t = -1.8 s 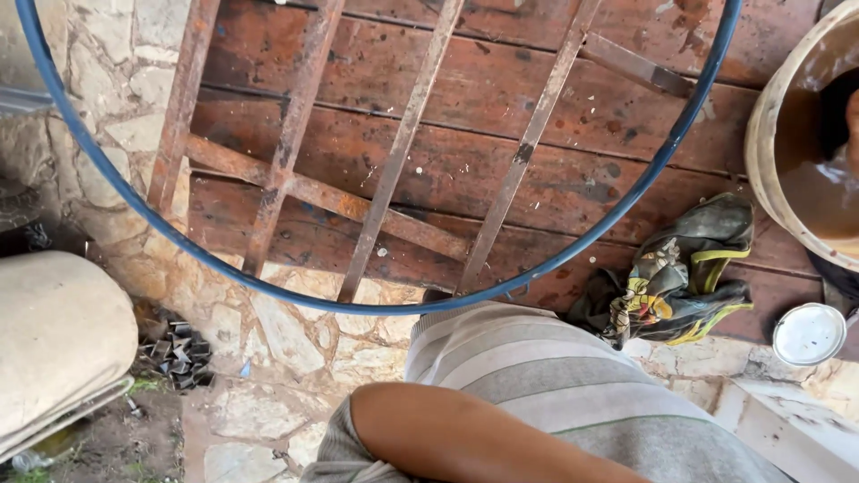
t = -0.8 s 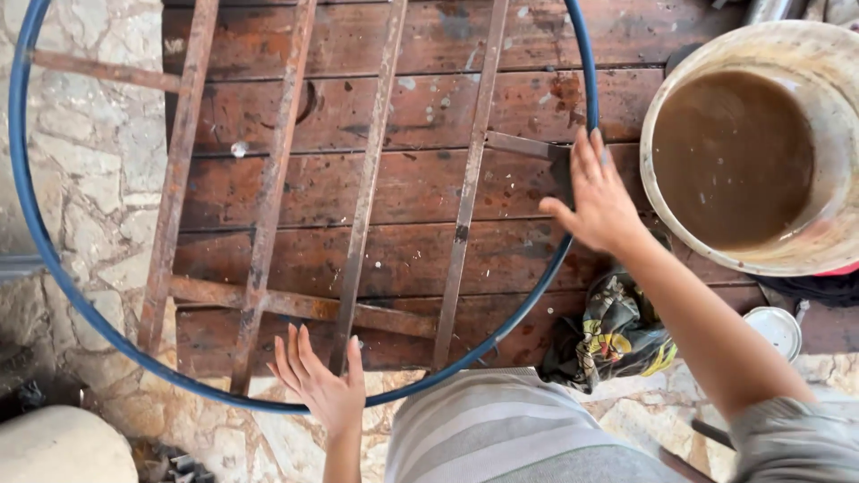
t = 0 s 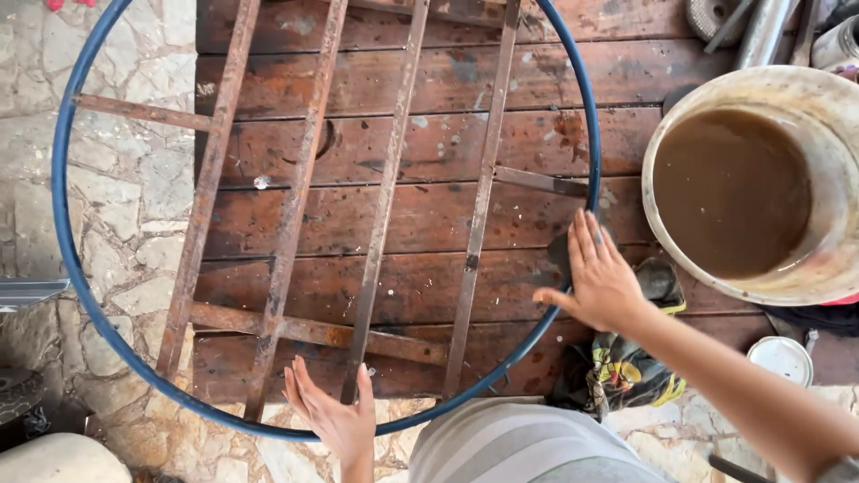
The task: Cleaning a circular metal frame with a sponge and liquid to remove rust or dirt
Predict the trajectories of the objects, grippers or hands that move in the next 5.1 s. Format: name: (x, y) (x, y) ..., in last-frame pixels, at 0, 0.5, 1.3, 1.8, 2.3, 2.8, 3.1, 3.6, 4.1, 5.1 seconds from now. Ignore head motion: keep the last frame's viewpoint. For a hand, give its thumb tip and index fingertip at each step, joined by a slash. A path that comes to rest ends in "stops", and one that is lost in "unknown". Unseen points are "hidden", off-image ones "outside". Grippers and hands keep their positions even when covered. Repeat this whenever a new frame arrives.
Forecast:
dark sanding pad: (564, 252) (567, 202) (563, 236) (569, 204) (566, 237) (569, 223) (565, 232) (562, 302) (574, 278) (564, 281)
right hand: (536, 296)/(570, 226) (529, 232)/(586, 177) (529, 262)/(580, 208) (532, 227)/(588, 181) (529, 261)/(581, 208) (530, 249)/(585, 198) (530, 254)/(578, 207) (496, 360)/(535, 292) (521, 330)/(552, 263) (510, 334)/(545, 254)

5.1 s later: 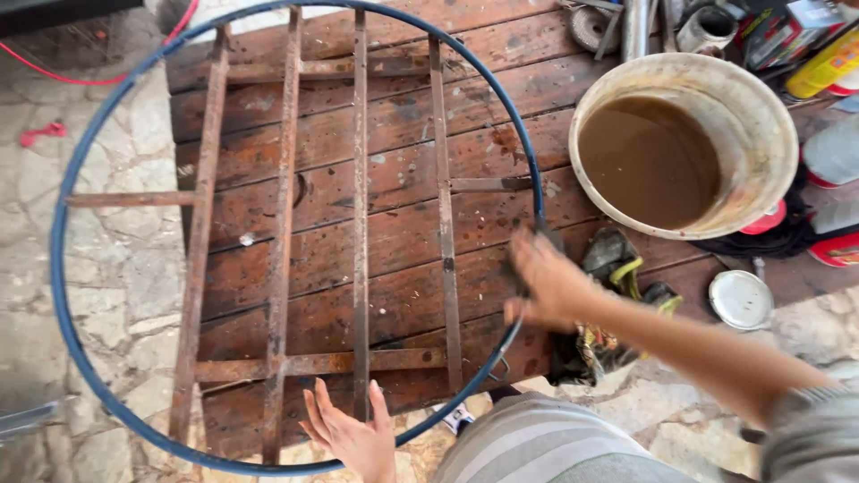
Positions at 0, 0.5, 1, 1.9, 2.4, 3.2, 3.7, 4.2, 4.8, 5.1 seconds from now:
dark sanding pad: (529, 255) (515, 300) (523, 213) (531, 204) (523, 184) (526, 229) (527, 234) (510, 329) (513, 304) (491, 345)
left hand: (371, 385)/(320, 383) (369, 383)/(321, 381) (366, 378)/(323, 378) (361, 375)/(319, 383) (359, 382)/(317, 389) (361, 381)/(318, 384) (371, 381)/(325, 379) (382, 383)/(336, 380) stops
right hand: (493, 311)/(508, 238) (508, 357)/(493, 289) (510, 236)/(531, 185) (514, 236)/(538, 184) (509, 205)/(531, 159) (521, 256)/(526, 202) (512, 258)/(533, 204) (506, 374)/(503, 306) (501, 348)/(517, 283) (499, 375)/(493, 324)

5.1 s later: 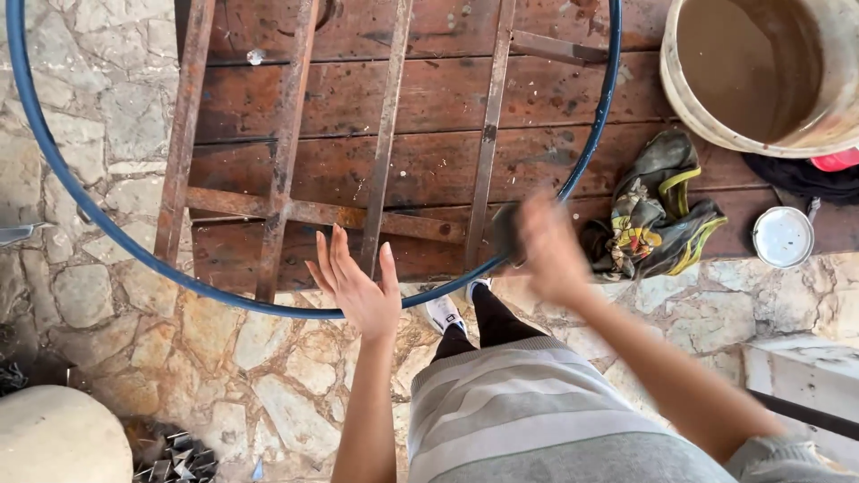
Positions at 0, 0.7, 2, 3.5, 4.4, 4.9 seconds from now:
dark sanding pad: (511, 231) (509, 215) (512, 234) (588, 103) (600, 43) (595, 90)
left hand: (388, 244)/(345, 231) (391, 242)/(349, 227) (385, 246)/(344, 232) (375, 245)/(340, 232) (366, 247)/(329, 243) (369, 244)/(333, 238)
right hand: (512, 263)/(522, 208) (471, 273)/(527, 203) (486, 322)/(516, 231) (572, 126)/(608, 75) (553, 72)/(616, 25) (550, 131)/(607, 74)

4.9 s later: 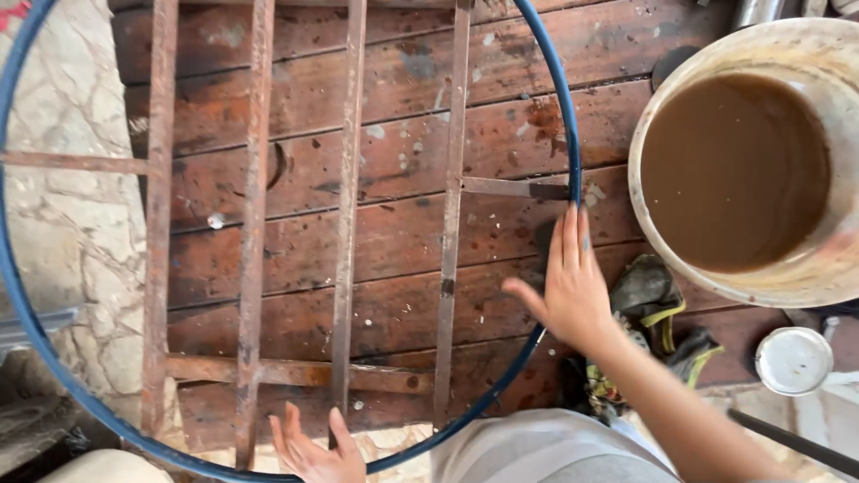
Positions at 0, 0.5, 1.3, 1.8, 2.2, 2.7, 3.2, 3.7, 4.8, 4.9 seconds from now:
dark sanding pad: (549, 239) (541, 183) (548, 142) (551, 182) (555, 195) (545, 264) (550, 215) (553, 180) hidden hidden
right hand: (504, 287)/(562, 218) (498, 221)/(553, 153) (512, 176)/(560, 114) (519, 221)/(561, 156) (528, 229)/(566, 161) (523, 316)/(549, 238) (516, 256)/(563, 189) (514, 209)/(566, 146) (481, 367)/(537, 295) (486, 350)/(538, 281)

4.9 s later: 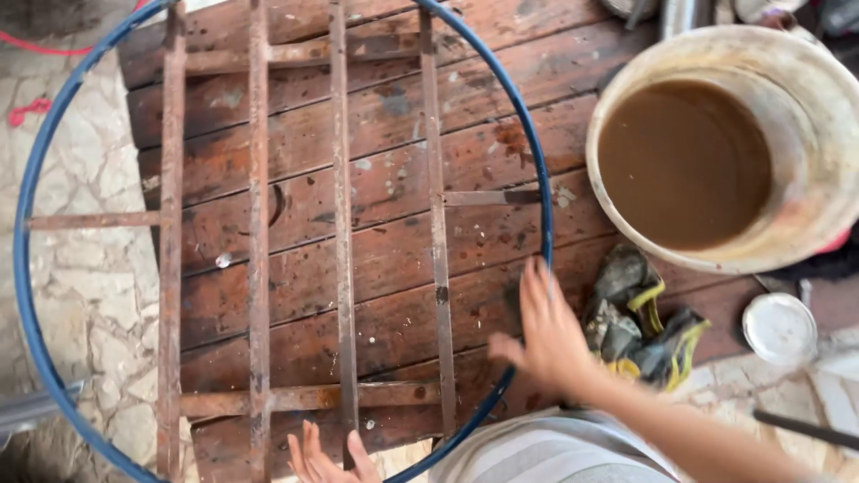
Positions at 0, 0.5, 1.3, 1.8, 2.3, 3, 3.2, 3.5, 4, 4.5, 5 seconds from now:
dark sanding pad: hidden hidden (484, 393) (466, 407) (499, 339) (448, 424) (512, 305) (507, 334) (527, 276) (528, 253) (532, 206)
left hand: (351, 431)/(315, 429) (367, 429)/(333, 419) (373, 444)/(338, 420) (374, 451)/(342, 421) (376, 454)/(346, 418) (340, 476)/(301, 448) (327, 474)/(293, 447) (322, 473)/(283, 450) (314, 475)/(271, 456) (324, 463)/(289, 443) (329, 461)/(293, 449)
right hand: (484, 345)/(523, 275) (488, 289)/(539, 237) (465, 459)/(482, 373) (455, 464)/(473, 384) (474, 352)/(513, 304) outside/(456, 407) (484, 326)/(531, 277) (480, 362)/(517, 304) (503, 302)/(539, 248) (501, 287)/(543, 246) (537, 246)/(555, 206)

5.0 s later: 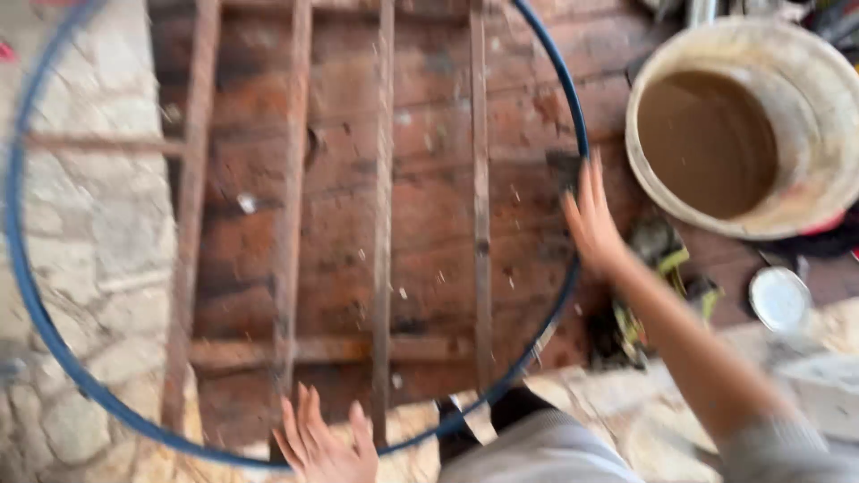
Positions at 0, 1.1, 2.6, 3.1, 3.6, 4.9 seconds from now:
dark sanding pad: (566, 172) (508, 15) (543, 292) (316, 455) (498, 362) (360, 377)
camouflage rag with yellow trim: (651, 288) (651, 288) (651, 288) (651, 288) (651, 288) (573, 178)
left hand: (358, 410)/(317, 399) (350, 438)/(318, 414) (330, 460)/(298, 437) outside (394, 448)/(386, 431) (358, 390)/(347, 390)
right hand: (569, 211)/(588, 173) (487, 41)/outside (524, 356)/(534, 287) outside/(307, 449) (508, 389)/(495, 346) (549, 190)/(556, 147)

